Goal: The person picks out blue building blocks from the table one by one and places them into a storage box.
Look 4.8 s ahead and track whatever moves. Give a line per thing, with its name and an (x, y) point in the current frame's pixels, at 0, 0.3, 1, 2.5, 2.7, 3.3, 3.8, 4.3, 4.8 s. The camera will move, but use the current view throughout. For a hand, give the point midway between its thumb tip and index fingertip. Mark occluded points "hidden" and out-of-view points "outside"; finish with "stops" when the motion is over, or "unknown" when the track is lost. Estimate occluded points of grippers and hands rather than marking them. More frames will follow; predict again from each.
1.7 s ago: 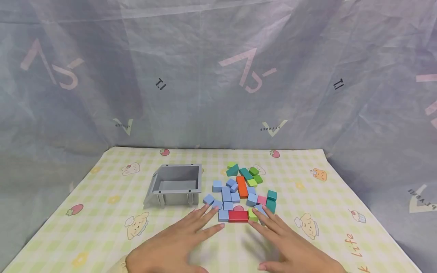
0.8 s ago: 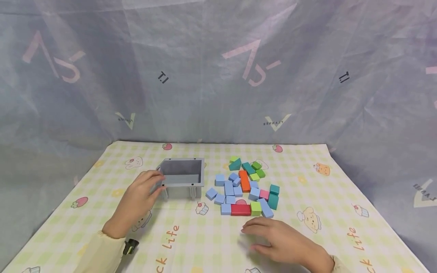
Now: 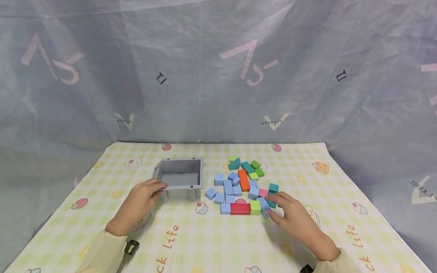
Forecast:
gray plastic storage box: (180, 178) (179, 180) (183, 183) (183, 186) stops
long light blue block: (264, 207) (264, 207) (267, 206) (216, 175) (194, 176) (172, 185) (172, 187) (172, 188) (176, 189)
right hand: (267, 207) (266, 210) (268, 208) (218, 179) (197, 179) (175, 186) (178, 187) (179, 187) (175, 179)

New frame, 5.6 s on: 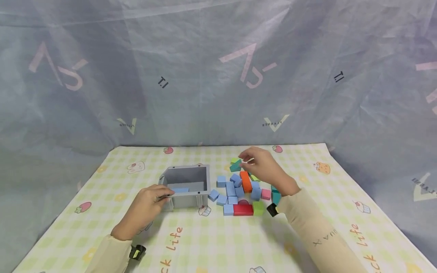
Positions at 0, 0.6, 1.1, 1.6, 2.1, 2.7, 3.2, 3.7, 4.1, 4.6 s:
light blue cube: (256, 194) (256, 194) (255, 195) (255, 194) (254, 186) (210, 165) (182, 176) (181, 181) stops
right hand: (239, 163) (252, 188) (252, 193) (253, 193) (252, 184) (208, 164) (179, 175) (175, 184) stops

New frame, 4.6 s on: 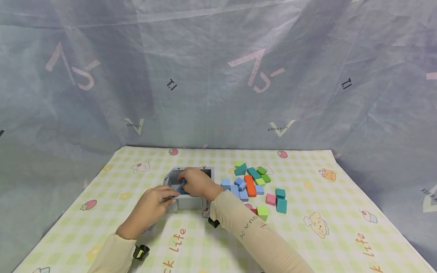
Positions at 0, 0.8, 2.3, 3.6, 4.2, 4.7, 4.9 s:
light blue cube: (259, 190) (259, 190) (259, 190) (261, 189) (263, 186) (258, 177) (245, 171)
right hand: (180, 184) (179, 183) (255, 188) (257, 192) (259, 189) (255, 178) (241, 173)

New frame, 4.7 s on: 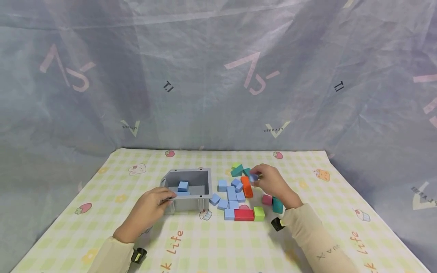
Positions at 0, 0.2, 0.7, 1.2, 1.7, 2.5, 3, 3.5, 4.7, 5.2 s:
light blue cube: (254, 177) (241, 171) (204, 171) (184, 187) (186, 190) hidden hidden hidden hidden hidden
right hand: (251, 178) (237, 174) (199, 173) (180, 189) (183, 192) (180, 188) (200, 177) (230, 175) (238, 190) (238, 194)

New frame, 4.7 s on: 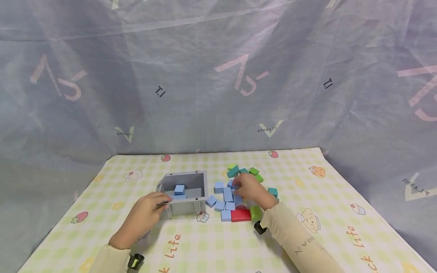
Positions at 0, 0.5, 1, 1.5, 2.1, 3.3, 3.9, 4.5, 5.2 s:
light blue cube: (235, 187) (235, 189) (237, 191) (229, 182) (200, 180) (190, 190) (193, 191) (197, 192) (197, 192)
right hand: (233, 191) (233, 194) (233, 193) (227, 182) (198, 180) (182, 192) (181, 193) (199, 185) (221, 186)

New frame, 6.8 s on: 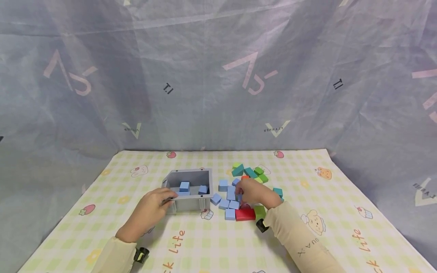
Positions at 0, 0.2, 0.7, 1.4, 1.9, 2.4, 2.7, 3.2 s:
light blue cube: (241, 198) (241, 198) (241, 197) (232, 187) (214, 176) (196, 183) (193, 184) (193, 187)
right hand: (238, 201) (239, 201) (238, 200) (229, 185) (211, 176) (191, 185) (189, 187) (189, 189)

